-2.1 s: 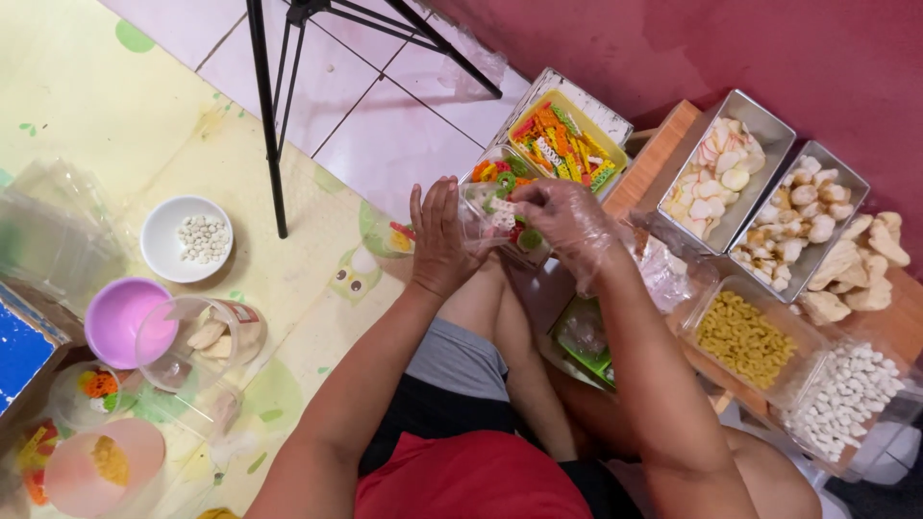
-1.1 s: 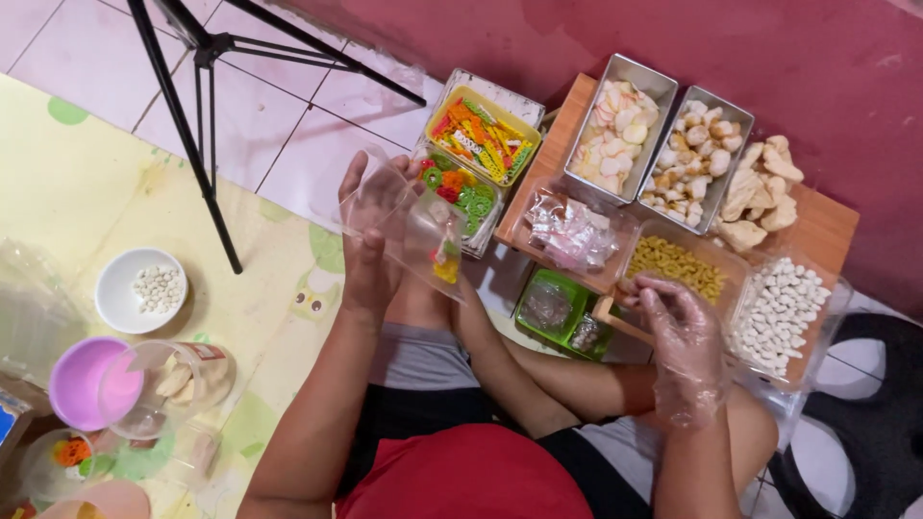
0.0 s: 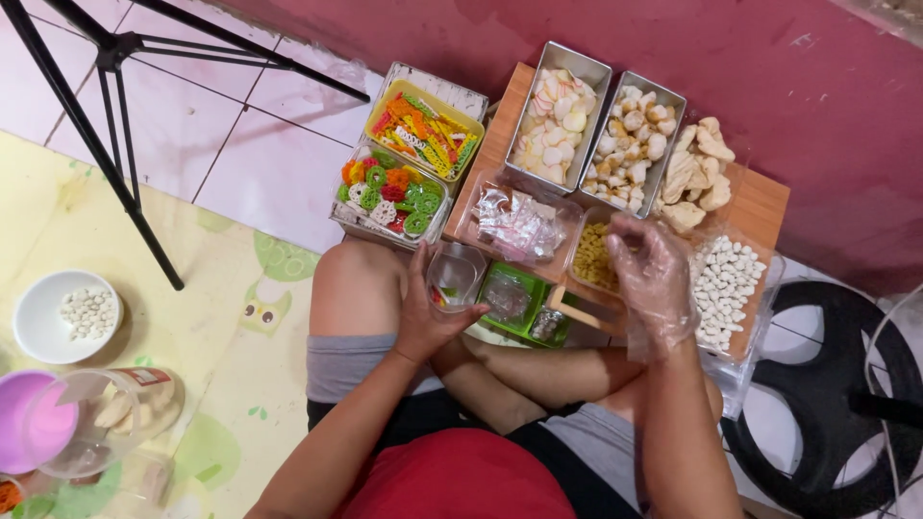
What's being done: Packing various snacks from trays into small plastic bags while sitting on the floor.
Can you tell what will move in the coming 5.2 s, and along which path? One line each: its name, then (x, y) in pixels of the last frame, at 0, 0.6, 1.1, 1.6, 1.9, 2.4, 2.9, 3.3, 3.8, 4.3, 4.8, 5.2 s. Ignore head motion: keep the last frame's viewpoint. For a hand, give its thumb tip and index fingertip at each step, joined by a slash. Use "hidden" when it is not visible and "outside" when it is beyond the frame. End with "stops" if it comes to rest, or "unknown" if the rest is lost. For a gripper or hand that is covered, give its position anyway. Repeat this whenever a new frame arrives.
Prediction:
handful of pale round crackers: hidden hidden hidden (573, 105) (570, 121) (574, 125) hidden hidden hidden hidden hidden hidden
right hand: (610, 237)/(613, 220) (551, 124)/(548, 84) (558, 111)/(551, 112) (570, 106)/(579, 100) (571, 111)/(569, 108) (572, 120)/(580, 106) (551, 141)/(552, 128) (537, 154)/(544, 140) (533, 157)/(539, 139) (555, 131)/(555, 127) (536, 158)/(541, 136) (552, 137)/(548, 133)

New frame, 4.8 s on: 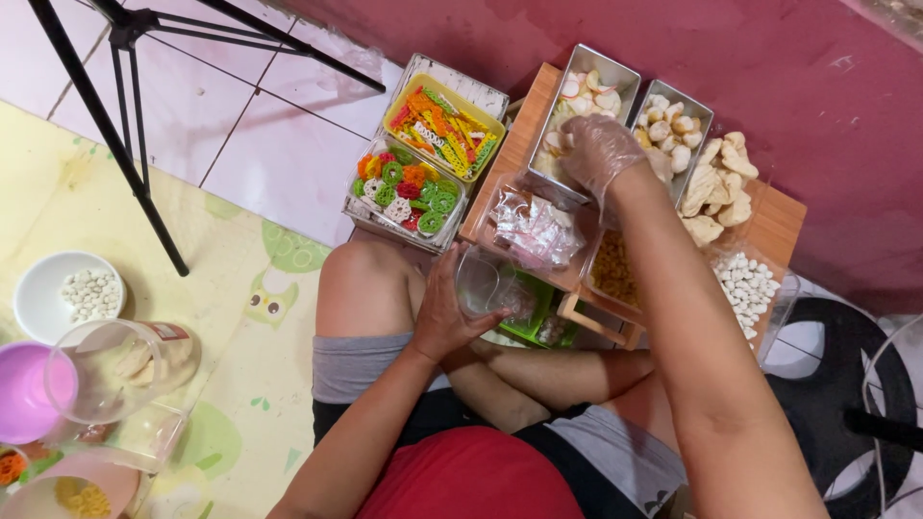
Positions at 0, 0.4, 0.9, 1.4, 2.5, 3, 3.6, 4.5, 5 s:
clear plastic funnel cup: (483, 283) (481, 282) (477, 282) (477, 281) (501, 317) (495, 308) (475, 277) stops
small clear plastic snack bag: (480, 293) (478, 292) (474, 292) (473, 291) (501, 328) (494, 321) (470, 290) (475, 284) (476, 286)
handful of pale round crackers: hidden hidden (617, 117) (662, 165) (530, 310) hidden hidden hidden hidden
left hand: (508, 313)/(452, 246) (507, 312)/(449, 246) (505, 314)/(449, 250) (510, 314)/(449, 246) (538, 358)/(476, 276) (519, 347)/(468, 265) (500, 317)/(446, 240) (502, 307)/(453, 235) (501, 308)/(455, 237)
right hand: (558, 163)/(565, 141) (576, 143)/(572, 139) (624, 119)/(615, 107) (661, 167)/(670, 152) (525, 307)/(525, 293) (516, 294)/(516, 285) (566, 155)/(569, 112) (589, 111)/(584, 114) (624, 95)/(628, 77)

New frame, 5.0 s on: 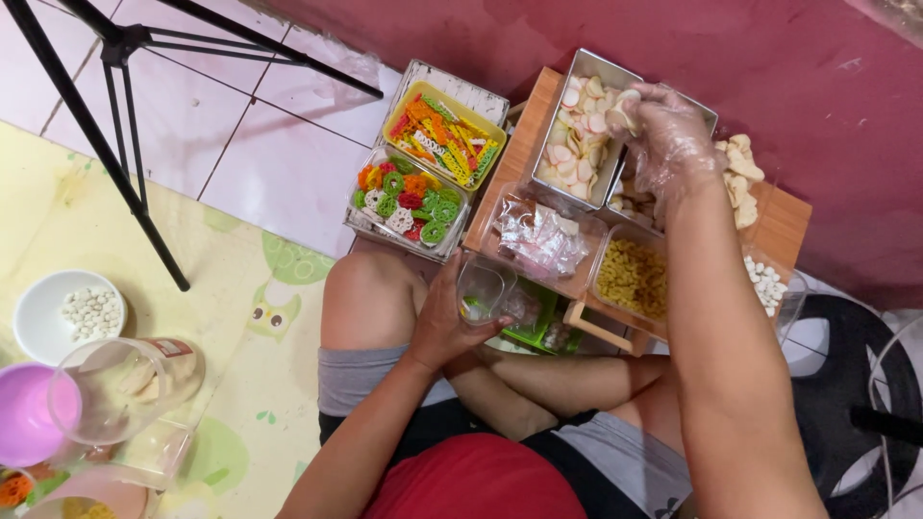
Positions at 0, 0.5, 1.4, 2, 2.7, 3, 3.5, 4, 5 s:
clear plastic funnel cup: (485, 290) (484, 292) (491, 298) (496, 301) stops
small clear plastic snack bag: (480, 301) (479, 303) (489, 309) (494, 313) stops
handful of pale round crackers: (623, 112) (612, 118) (530, 276) (523, 291) (530, 291) (520, 293) (523, 294) (527, 297) (518, 295)
left hand: (506, 323)/(457, 252) (507, 324)/(457, 254) (512, 332)/(467, 260) (511, 335)/(474, 267) (514, 333)/(478, 265) stops
right hand: (626, 106)/(630, 88) (638, 98)/(630, 100) (512, 282)/(516, 265) (499, 297)/(502, 285) (525, 307)/(509, 273) (523, 311)/(499, 280) (519, 304)/(506, 281) stops

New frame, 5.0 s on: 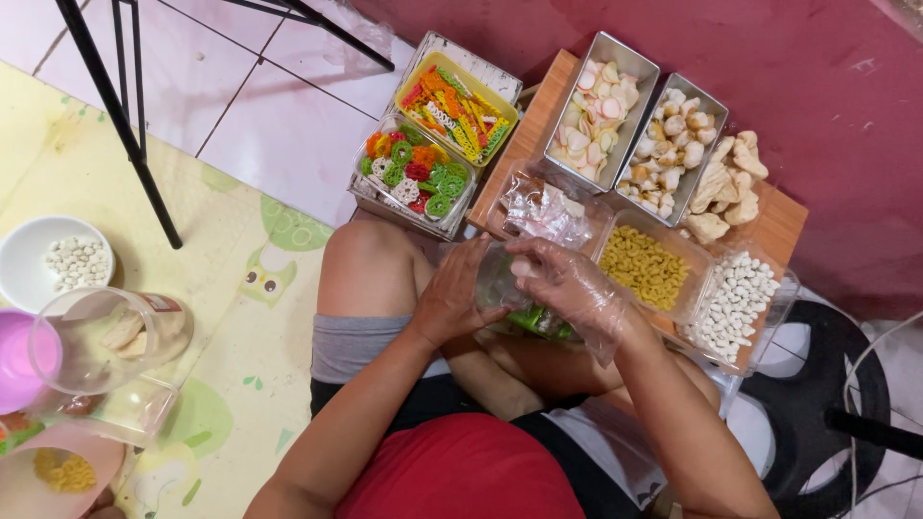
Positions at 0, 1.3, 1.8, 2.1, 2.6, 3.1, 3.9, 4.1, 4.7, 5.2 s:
handful of pale round crackers: hidden hidden hidden hidden hidden hidden hidden hidden (615, 129) (524, 258)
right hand: (518, 281)/(510, 250) (522, 274)/(519, 259) (517, 278)/(515, 264) (528, 274)/(515, 255) (537, 285)/(521, 252) (519, 279)/(512, 256) (562, 140)/(571, 124) (566, 130)/(575, 126) (609, 125)/(612, 108) (517, 253)/(519, 245)

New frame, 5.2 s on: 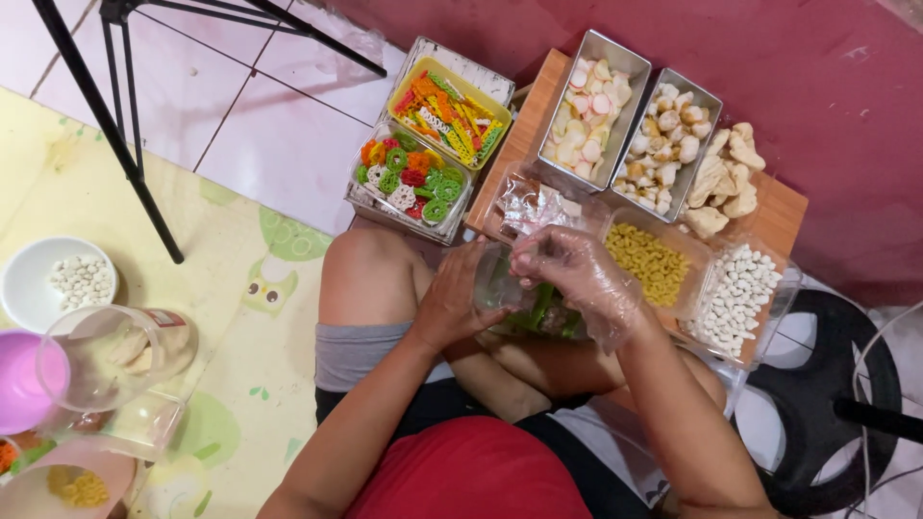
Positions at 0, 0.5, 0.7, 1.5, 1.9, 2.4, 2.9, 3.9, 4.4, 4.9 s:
handful of pale round crackers: hidden hidden hidden hidden hidden hidden (599, 146) (519, 273) stops
right hand: (515, 258)/(517, 249) (501, 263)/(507, 253) (507, 262)/(508, 251) (512, 260)/(515, 258) (539, 238)/(540, 228) (581, 136)/(581, 128) (600, 124)/(604, 119) (515, 276)/(518, 254) (516, 275)/(517, 260) (509, 274)/(516, 263)

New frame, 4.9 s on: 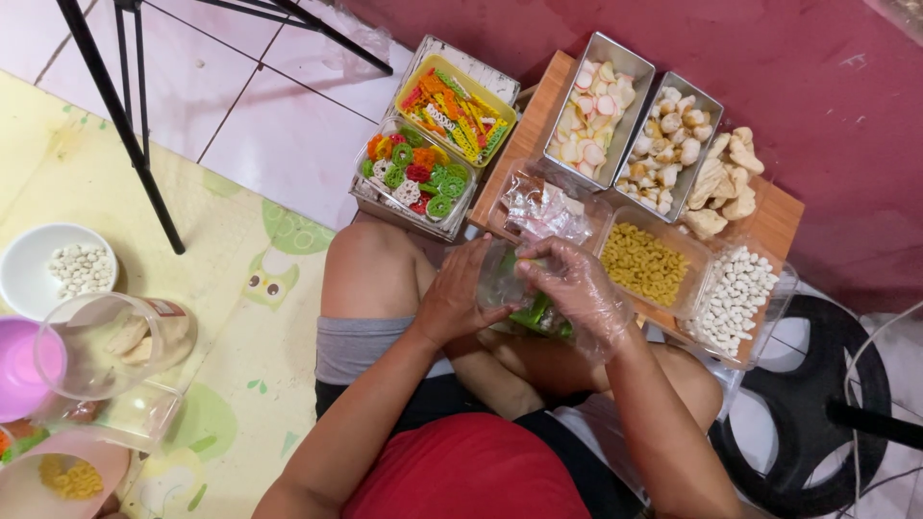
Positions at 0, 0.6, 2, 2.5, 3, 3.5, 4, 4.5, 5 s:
clear plastic funnel cup: (505, 277) (505, 277) (503, 278) (502, 280) (510, 293) (440, 230) (497, 291) (492, 276) (491, 271)
small clear plastic snack bag: (502, 287) (502, 287) (500, 288) (500, 291) (510, 302) (495, 275) (494, 306) (487, 299) (496, 294)
left hand: (519, 306)/(492, 236) (518, 306)/(492, 237) (514, 309)/(491, 239) (514, 310)/(491, 241) (519, 332)/(493, 251) (474, 267)/(409, 172) (530, 344)/(464, 240) (491, 267)/(481, 247) (490, 247)/(476, 244)
right hand: (513, 267)/(520, 257) (511, 262)/(518, 258) (504, 272)/(516, 262) (515, 279)/(515, 252) (545, 291)/(552, 254) (570, 365)/(581, 340) (508, 335)/(518, 326) (502, 296)/(505, 298) (493, 299)/(499, 291)

